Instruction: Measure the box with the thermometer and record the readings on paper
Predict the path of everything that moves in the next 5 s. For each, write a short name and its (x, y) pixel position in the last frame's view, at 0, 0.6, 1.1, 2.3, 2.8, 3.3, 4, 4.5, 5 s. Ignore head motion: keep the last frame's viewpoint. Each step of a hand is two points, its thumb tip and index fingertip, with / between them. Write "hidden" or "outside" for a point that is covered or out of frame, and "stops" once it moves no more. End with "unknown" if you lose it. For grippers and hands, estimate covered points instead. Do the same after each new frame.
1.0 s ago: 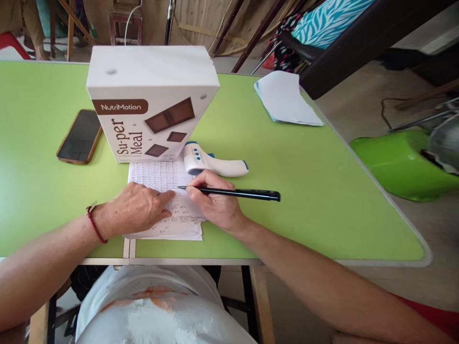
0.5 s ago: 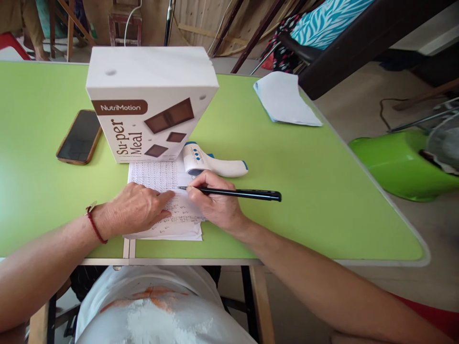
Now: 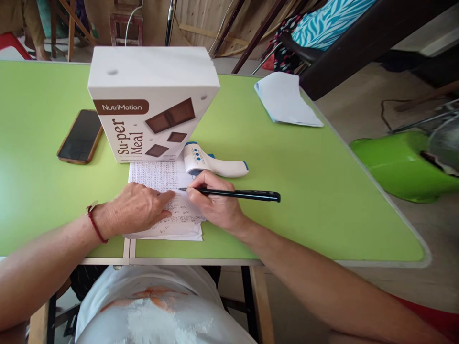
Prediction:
white NutriMotion Super Meal box: (151, 107) (151, 107) (151, 110) (153, 146) (154, 146) (154, 146) (139, 113) (146, 118) (147, 118)
white and blue infrared thermometer: (210, 163) (210, 163) (205, 163) (189, 190) (184, 190) (184, 189) (212, 165) (197, 167) (201, 170)
black pen: (232, 193) (195, 212) (151, 224) (151, 224) (151, 224) (151, 224) (151, 224) (151, 224) (271, 210)
left hand: (165, 211)/(165, 198) (136, 142)/(121, 147) (141, 148)/(114, 104) (142, 171)/(134, 144) (142, 173)/(136, 146) (140, 184)/(135, 145) (126, 155)/(112, 112) (127, 156)/(114, 109) (155, 235)/(153, 207)
right hand: (191, 189)/(195, 196) (212, 191)/(204, 197) (211, 175)/(205, 154) (161, 204)/(170, 195) (164, 201)/(165, 199) (161, 204)/(168, 196) (208, 175)/(210, 154) (207, 184)/(197, 178) (216, 190)/(215, 199)

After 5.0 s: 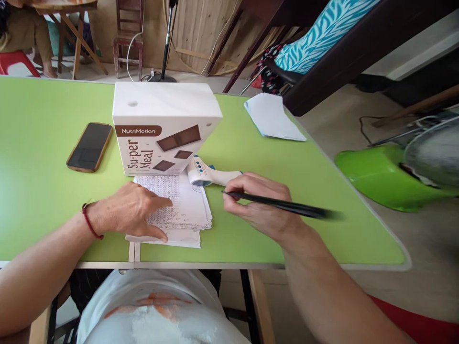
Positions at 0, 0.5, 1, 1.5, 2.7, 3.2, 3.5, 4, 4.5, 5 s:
black pen: (280, 204) (241, 197) (227, 201) (224, 202) (228, 202) (227, 203) (230, 202) (229, 203) (229, 202) (240, 213)
left hand: (167, 237)/(164, 210) (167, 241)/(168, 207) (167, 216)/(166, 207) stops
right hand: (224, 194)/(224, 201) (193, 196)/(193, 194) (187, 197)/(192, 202) (186, 198)/(190, 204) (189, 197)/(193, 203) (189, 196)/(193, 203) (191, 196)/(195, 202) (191, 197)/(195, 202) (192, 197)/(196, 203) (206, 194)/(202, 196)

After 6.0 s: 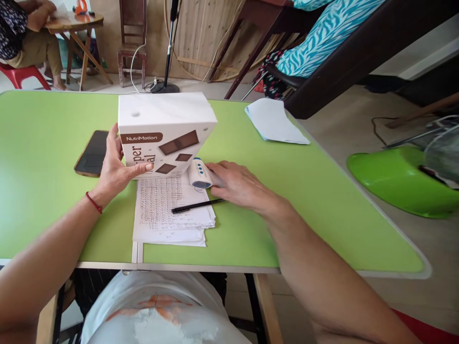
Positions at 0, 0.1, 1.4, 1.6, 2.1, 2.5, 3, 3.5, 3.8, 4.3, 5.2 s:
white NutriMotion Super Meal box: (164, 136) (162, 135) (173, 163) (173, 163) (172, 162) (167, 138) stops
white and blue infrared thermometer: (207, 176) (210, 170) (204, 193) (204, 194) (207, 192) hidden (207, 177) stops
black pen: (197, 204) (197, 204) (197, 204) (197, 204) (197, 204) (197, 204) (197, 204) (200, 204) (229, 193) (234, 200) (230, 207)
left hand: (153, 160)/(128, 125) (153, 164)/(133, 137) (163, 173)/(144, 154) (162, 173)/(144, 154) (162, 172)/(146, 152) (152, 167)/(132, 142) (147, 164)/(132, 136) (138, 154)/(109, 120) (172, 211)/(178, 215) (171, 215)/(170, 221) (168, 215)/(166, 221)
right hand: (212, 187)/(201, 172) (216, 183)/(210, 172) (182, 211)/(186, 206) (182, 211)/(186, 206) (182, 210)/(185, 203) (187, 210)/(188, 203) (208, 184)/(207, 168) (218, 199)/(212, 199) (222, 195)/(225, 201) (196, 201)/(199, 204) (194, 201)/(199, 208)

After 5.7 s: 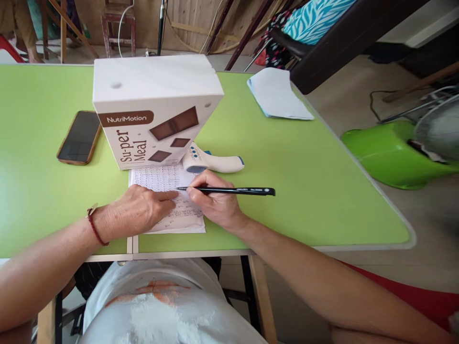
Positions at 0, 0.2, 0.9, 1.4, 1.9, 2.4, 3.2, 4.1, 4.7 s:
white NutriMotion Super Meal box: (154, 114) (154, 114) (154, 114) (154, 114) (154, 114) (154, 114) (154, 114) (152, 116) (159, 130)
white and blue infrared thermometer: (208, 161) (208, 161) (208, 161) (208, 161) (208, 161) (208, 161) (208, 161) (199, 160) (318, 145)
black pen: (228, 190) (230, 190) (230, 191) (231, 190) (233, 188) (233, 188) (271, 195) (200, 194) (200, 194)
left hand: (164, 205)/(163, 209) (165, 206)/(164, 209) (161, 206)/(165, 209) (164, 207)/(166, 208) (166, 207)/(165, 208) (164, 205)/(165, 208) (168, 207)/(166, 211) (144, 153)/(88, 89) (142, 152)/(84, 88)
right hand: (191, 188)/(195, 194) (191, 187)/(197, 193) (191, 188)/(197, 195) (191, 187)/(197, 193) (194, 186)/(199, 193) (194, 186)/(199, 193) (216, 179)/(215, 181) (208, 172)/(198, 154) (242, 182)/(236, 156)

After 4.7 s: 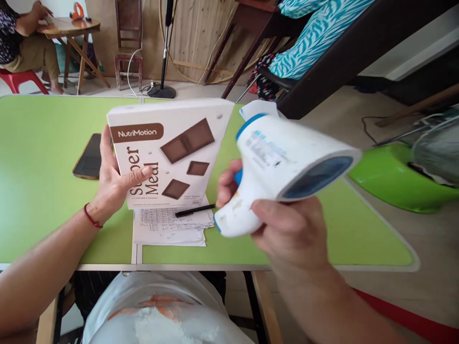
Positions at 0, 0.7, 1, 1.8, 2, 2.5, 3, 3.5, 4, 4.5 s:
white NutriMotion Super Meal box: (166, 153) (168, 162) (167, 163) (157, 136) (153, 138) (158, 144) stops
white and blue infrared thermometer: (276, 172) (193, 190) (192, 189) (248, 163) (220, 165) (204, 177) (210, 178) stops
black pen: (196, 209) (196, 209) (196, 209) (196, 209) (196, 209) (196, 209) (276, 191) (233, 208) (232, 209) (230, 210)
left hand: (153, 170)/(109, 119) (155, 171)/(119, 127) (155, 171)/(122, 126) (147, 161)/(121, 117) (143, 162)/(111, 113) (141, 169)/(129, 120) (174, 215)/(175, 213) (170, 218)/(169, 225) (166, 218)/(164, 226) (165, 218)/(164, 226)
right hand: (234, 198)/(228, 176) (173, 209)/(174, 203) (171, 207)/(172, 205) (219, 197)/(219, 182) (218, 178)/(215, 159) (207, 185)/(204, 175) (226, 194)/(228, 198) (195, 204)/(197, 204) (192, 203)/(196, 208) (191, 205)/(196, 210)

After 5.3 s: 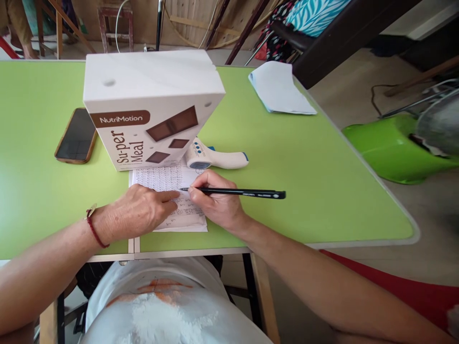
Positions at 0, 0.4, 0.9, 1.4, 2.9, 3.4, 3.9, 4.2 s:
black pen: (235, 192) (235, 192) (236, 192) (239, 191) (210, 190) (218, 191) stops
left hand: (163, 206)/(161, 213) (163, 205)/(162, 213) (164, 206)/(163, 212) (165, 206)/(164, 212) (153, 170)/(156, 172) (130, 135)/(68, 64) (138, 142)/(94, 84) (138, 144)/(112, 100)
right hand: (191, 189)/(196, 193) (193, 188)/(198, 193) (194, 188)/(198, 194) (196, 187)/(199, 192) (233, 187)/(217, 185) unknown

